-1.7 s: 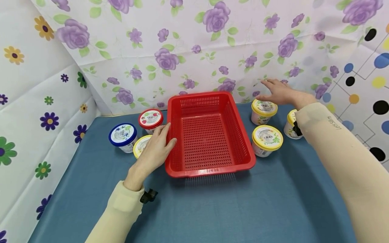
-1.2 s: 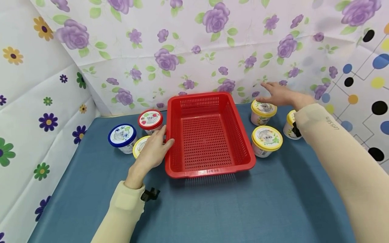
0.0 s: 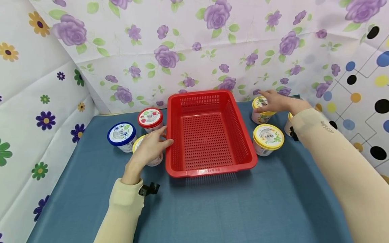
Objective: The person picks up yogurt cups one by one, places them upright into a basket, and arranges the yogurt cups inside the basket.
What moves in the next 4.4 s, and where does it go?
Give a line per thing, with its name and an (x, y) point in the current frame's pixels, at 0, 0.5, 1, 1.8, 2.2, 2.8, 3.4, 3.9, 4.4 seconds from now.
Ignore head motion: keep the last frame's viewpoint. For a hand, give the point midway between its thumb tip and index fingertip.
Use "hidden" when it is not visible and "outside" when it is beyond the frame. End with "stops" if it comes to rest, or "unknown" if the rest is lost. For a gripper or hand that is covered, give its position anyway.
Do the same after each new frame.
yogurt cup with yellow lid: (263, 110) (263, 110) (262, 109) (262, 110) (262, 110) (263, 108) (257, 98) (248, 92) (244, 89)

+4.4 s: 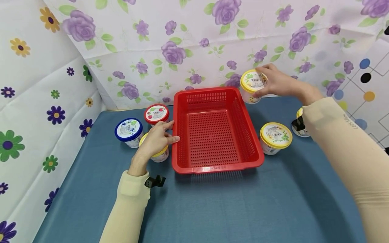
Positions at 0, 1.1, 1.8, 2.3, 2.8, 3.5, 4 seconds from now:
yogurt cup with yellow lid: (252, 86) (236, 86) (224, 91) (223, 93) (220, 94) (212, 95) (206, 95)
right hand: (250, 82) (232, 81) (221, 87) (220, 88) (217, 90) (209, 90) (202, 91)

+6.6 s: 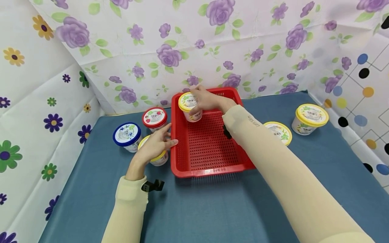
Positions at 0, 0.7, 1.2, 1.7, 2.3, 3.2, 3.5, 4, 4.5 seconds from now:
right hand: (187, 102) (187, 105) (186, 106) (187, 109) (186, 109) (186, 109) (187, 107) (198, 95) (226, 84)

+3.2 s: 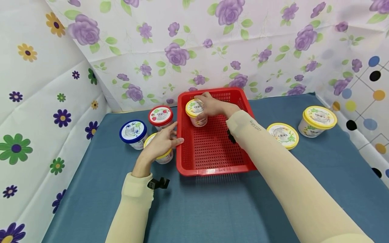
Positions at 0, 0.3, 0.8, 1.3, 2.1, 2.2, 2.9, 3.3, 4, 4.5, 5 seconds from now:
right hand: (192, 108) (194, 106) (205, 94) (233, 84) (268, 94) (271, 96) (280, 108) (284, 117) (284, 130) (283, 134) (279, 137)

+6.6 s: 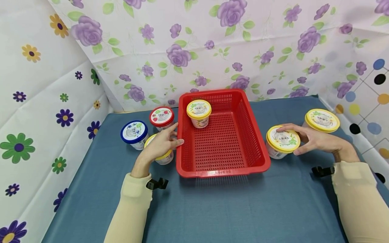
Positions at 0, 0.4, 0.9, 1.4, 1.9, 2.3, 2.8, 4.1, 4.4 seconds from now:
yogurt cup with yellow lid: (282, 142) (282, 142) (282, 142) (282, 142) (283, 139) (285, 130) (275, 101) (233, 95) (230, 96)
right hand: (280, 140) (280, 139) (280, 139) (280, 139) (282, 136) (284, 128) (275, 102) (232, 92) (228, 93)

